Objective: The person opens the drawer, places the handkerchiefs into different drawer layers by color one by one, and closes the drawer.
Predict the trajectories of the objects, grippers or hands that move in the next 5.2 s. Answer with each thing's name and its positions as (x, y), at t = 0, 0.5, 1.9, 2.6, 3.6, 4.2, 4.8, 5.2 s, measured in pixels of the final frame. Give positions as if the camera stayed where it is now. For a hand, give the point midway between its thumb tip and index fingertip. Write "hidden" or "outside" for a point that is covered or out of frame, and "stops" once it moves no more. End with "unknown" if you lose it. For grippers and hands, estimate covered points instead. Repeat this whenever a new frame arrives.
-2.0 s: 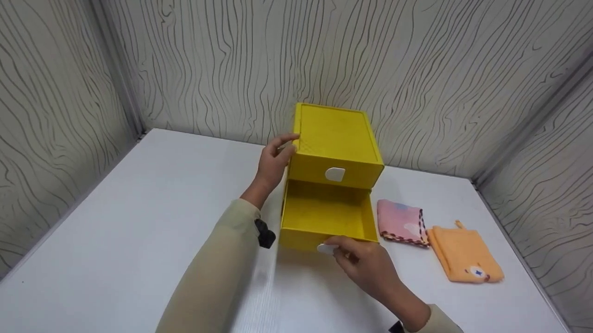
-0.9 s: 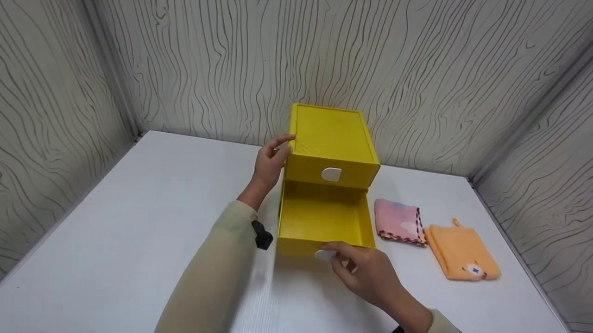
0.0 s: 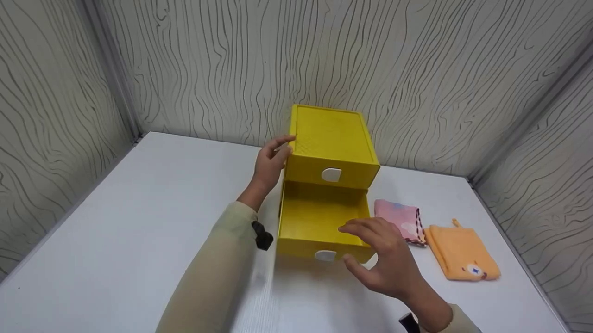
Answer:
pink folded handkerchief: (401, 219) (401, 219) (401, 219) (390, 212) (395, 208) stops
right hand: (349, 250) (373, 224) (385, 226) (384, 237) (383, 232) (386, 233) (390, 230) (398, 221)

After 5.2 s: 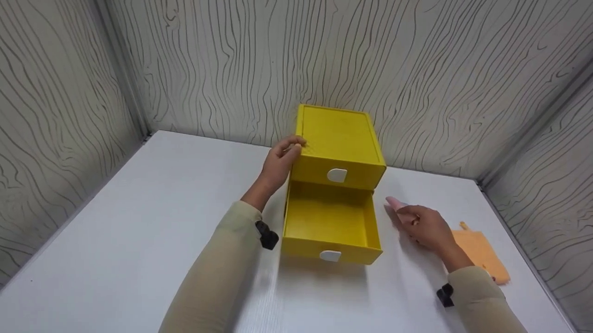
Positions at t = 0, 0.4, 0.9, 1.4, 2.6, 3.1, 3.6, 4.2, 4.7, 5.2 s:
pink folded handkerchief: (400, 209) (411, 214) (411, 207) (414, 200) (381, 197) (354, 193) (341, 195) (330, 203) (321, 210) (321, 212)
right hand: (404, 223) (421, 216) (431, 209) (436, 206) (412, 205) (375, 200) (360, 202) (343, 212) (332, 223) (333, 221)

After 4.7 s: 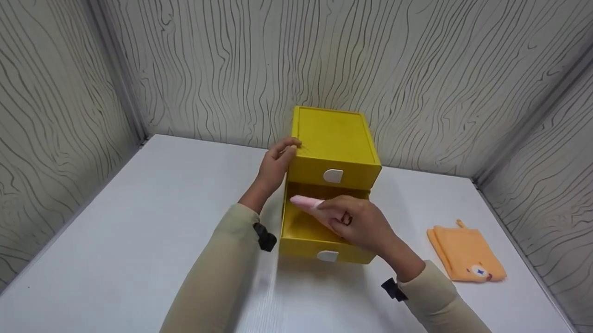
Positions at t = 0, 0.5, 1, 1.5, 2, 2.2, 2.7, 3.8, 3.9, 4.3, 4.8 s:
right hand: (329, 223) (330, 221) (328, 216) (324, 226) (322, 230) (322, 231) (329, 230) (342, 237) (344, 241) (343, 259) (341, 267)

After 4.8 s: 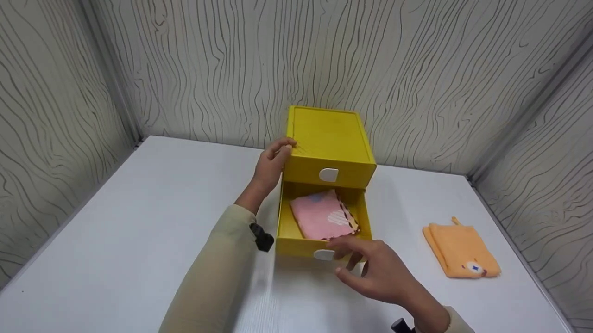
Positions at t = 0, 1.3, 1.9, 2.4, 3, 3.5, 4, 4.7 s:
yellow middle drawer: (318, 243) (318, 243) (314, 242) (314, 240) (313, 227) (315, 213) (314, 200) (314, 195)
right hand: (337, 266) (329, 273) (329, 265) (329, 257) (330, 244) (331, 229) (329, 212) (329, 204)

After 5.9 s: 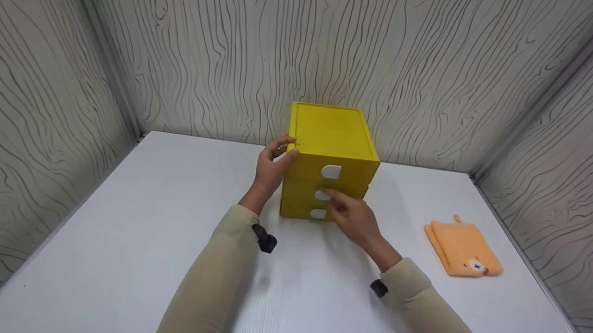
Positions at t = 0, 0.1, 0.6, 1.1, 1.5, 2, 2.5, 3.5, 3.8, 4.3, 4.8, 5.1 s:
right hand: (332, 207) (333, 212) (332, 223) (329, 221) (330, 222) (326, 223) (324, 223) (325, 219) (325, 220) (325, 220) (324, 229) (324, 234)

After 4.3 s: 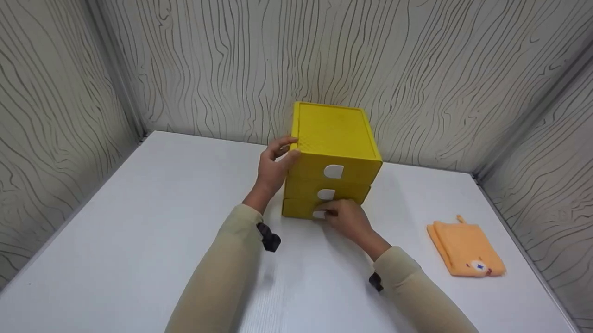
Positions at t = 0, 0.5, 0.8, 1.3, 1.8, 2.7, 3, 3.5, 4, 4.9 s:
yellow bottom drawer: (313, 212) (314, 215) (314, 218) (315, 222) (318, 228) (320, 234) stops
right hand: (327, 220) (326, 228) (327, 234) (328, 242) (328, 253) (329, 269) (327, 272) (329, 278) (344, 272) (410, 238)

